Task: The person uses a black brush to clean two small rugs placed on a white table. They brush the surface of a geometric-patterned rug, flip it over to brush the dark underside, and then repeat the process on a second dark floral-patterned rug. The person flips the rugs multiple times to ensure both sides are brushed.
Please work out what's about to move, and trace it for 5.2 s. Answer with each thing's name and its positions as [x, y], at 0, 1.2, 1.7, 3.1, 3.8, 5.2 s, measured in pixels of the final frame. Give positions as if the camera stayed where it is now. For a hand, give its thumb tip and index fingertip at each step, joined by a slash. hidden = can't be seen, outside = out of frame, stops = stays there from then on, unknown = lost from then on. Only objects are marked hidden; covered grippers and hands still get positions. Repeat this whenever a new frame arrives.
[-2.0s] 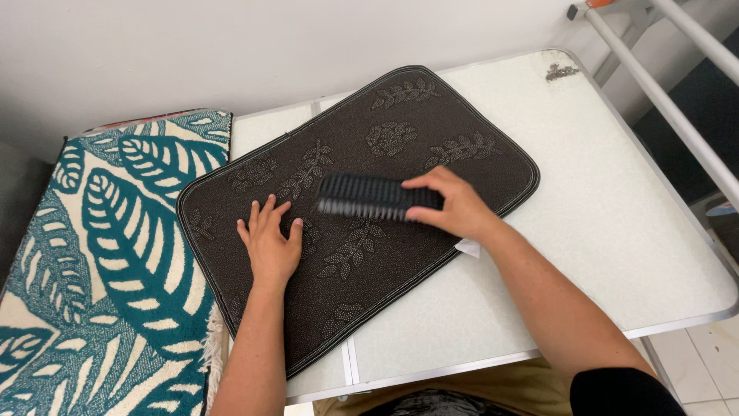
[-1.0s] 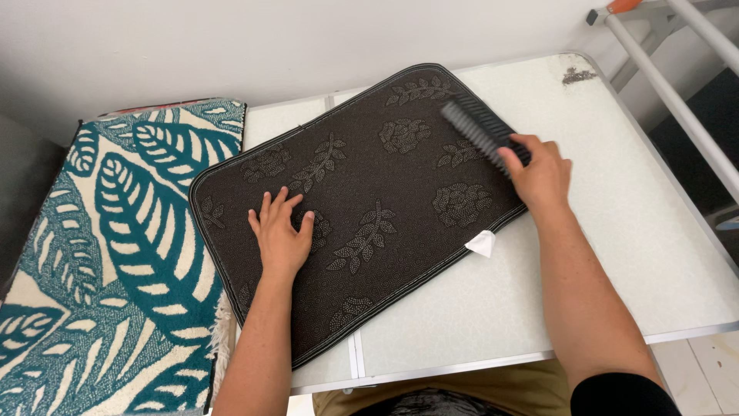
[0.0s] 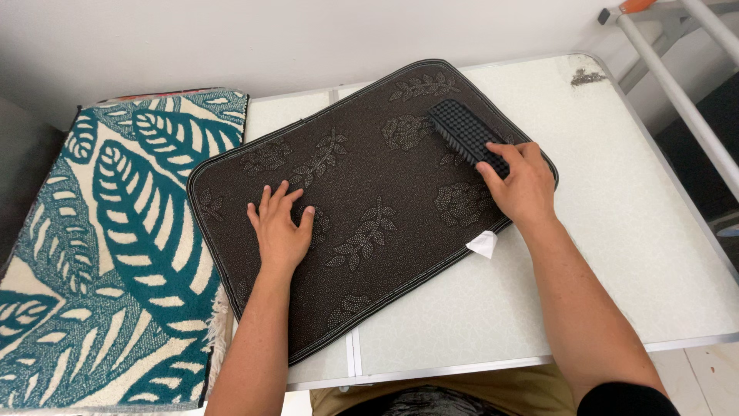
black scrub brush: [471, 139] [498, 126] [427, 166] [482, 132] [497, 124] [513, 121]
right hand: [479, 167]/[492, 146] [510, 147]/[527, 132] [455, 178]/[456, 160] [501, 149]/[514, 136] [510, 144]/[525, 131] [527, 145]/[543, 130]

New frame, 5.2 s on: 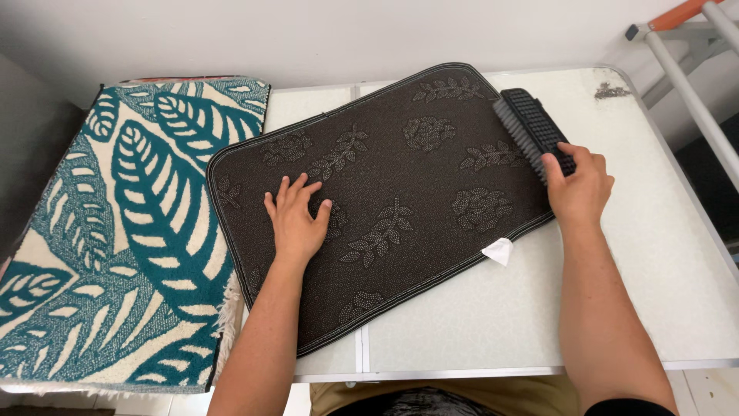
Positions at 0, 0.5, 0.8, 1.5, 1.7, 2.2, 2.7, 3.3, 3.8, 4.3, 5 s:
black scrub brush: [535, 134] [518, 148] [470, 159] [461, 173] [519, 148] [455, 181] [466, 161] [456, 170] [488, 152] [531, 139] [498, 145]
right hand: [546, 159]/[564, 146] [533, 166]/[549, 155] [505, 175]/[505, 160] [499, 184]/[500, 169] [537, 163]/[549, 157] [493, 188]/[491, 172] [497, 178]/[497, 162] [488, 185]/[492, 168] [516, 168]/[520, 155] [543, 160]/[556, 150] [517, 164]/[531, 147]

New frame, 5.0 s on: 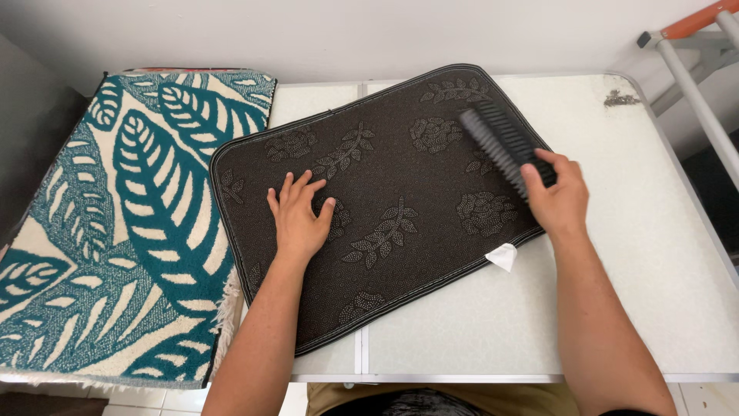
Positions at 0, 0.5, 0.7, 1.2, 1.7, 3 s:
black scrub brush: [507, 148] [438, 175] [515, 141] [395, 208] [537, 153] [416, 261]
right hand: [525, 169]/[540, 152] [462, 193]/[466, 171] [526, 169]/[544, 152] [421, 234]/[431, 204] [547, 176]/[572, 164] [454, 267]/[442, 239]

